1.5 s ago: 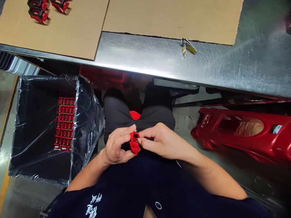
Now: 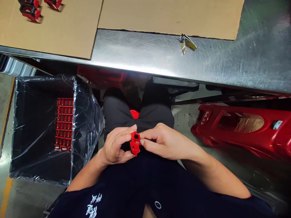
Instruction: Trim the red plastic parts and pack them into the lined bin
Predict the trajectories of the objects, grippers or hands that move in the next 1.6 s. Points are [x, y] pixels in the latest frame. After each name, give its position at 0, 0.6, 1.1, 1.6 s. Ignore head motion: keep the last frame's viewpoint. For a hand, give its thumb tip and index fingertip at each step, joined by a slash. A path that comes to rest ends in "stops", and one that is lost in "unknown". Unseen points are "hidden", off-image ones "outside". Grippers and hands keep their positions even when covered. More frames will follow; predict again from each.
red and black plastic part: [135, 143] [135, 143] [132, 142] [132, 121]
left hand: [139, 150]/[134, 134] [139, 150]/[134, 135] [138, 150]/[129, 132] [134, 126]/[129, 104]
right hand: [141, 142]/[149, 151] [142, 141]/[149, 152] [164, 108]/[161, 115] [159, 103]/[155, 114]

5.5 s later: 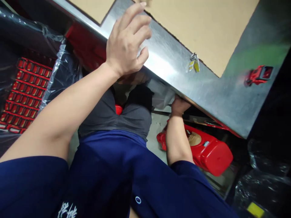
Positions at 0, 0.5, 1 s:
left hand: [144, 51]/[148, 40] [163, 115]/[160, 116] [153, 120]/[161, 121]

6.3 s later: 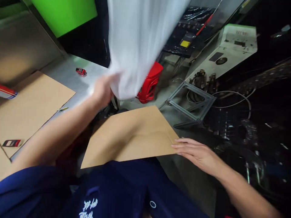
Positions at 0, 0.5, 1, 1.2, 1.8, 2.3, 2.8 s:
white foam wrapping sheet: hidden [138, 113] [134, 112] [133, 113] [135, 110] [128, 110] [130, 111]
cardboard sheet with printed characters: [130, 137] [123, 120] stops
right hand: [176, 151]/[171, 152] [147, 131]/[150, 119] [125, 134]/[123, 129] [130, 132]/[126, 133] [125, 130]/[120, 125] [131, 123]/[127, 120] [127, 128]/[122, 123]

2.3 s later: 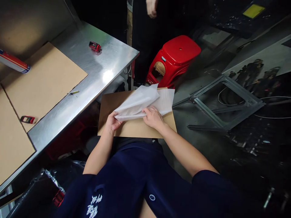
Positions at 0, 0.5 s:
right hand: [144, 117]/[140, 113] [137, 121]/[133, 115]

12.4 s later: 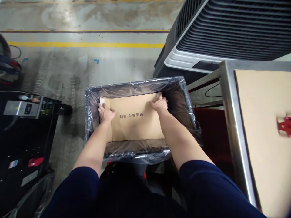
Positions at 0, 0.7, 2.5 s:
cardboard sheet with printed characters: [133, 117] [134, 116] [179, 173]
left hand: [114, 110]/[103, 104] [119, 120]/[107, 112] [211, 202]/[210, 185]
right hand: [151, 101]/[162, 94] [143, 111]/[158, 103] outside

